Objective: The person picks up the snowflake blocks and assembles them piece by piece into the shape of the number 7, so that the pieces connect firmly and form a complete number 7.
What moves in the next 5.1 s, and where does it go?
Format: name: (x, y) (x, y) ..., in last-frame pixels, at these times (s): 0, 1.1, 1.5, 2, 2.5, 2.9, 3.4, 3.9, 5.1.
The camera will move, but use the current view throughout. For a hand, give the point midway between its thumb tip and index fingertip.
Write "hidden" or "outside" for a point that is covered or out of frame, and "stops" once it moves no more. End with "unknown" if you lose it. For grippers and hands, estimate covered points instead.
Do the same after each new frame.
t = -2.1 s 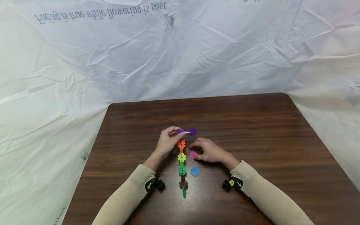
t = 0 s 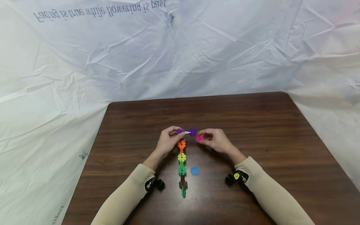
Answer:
right hand: (200, 139) (202, 132) stops

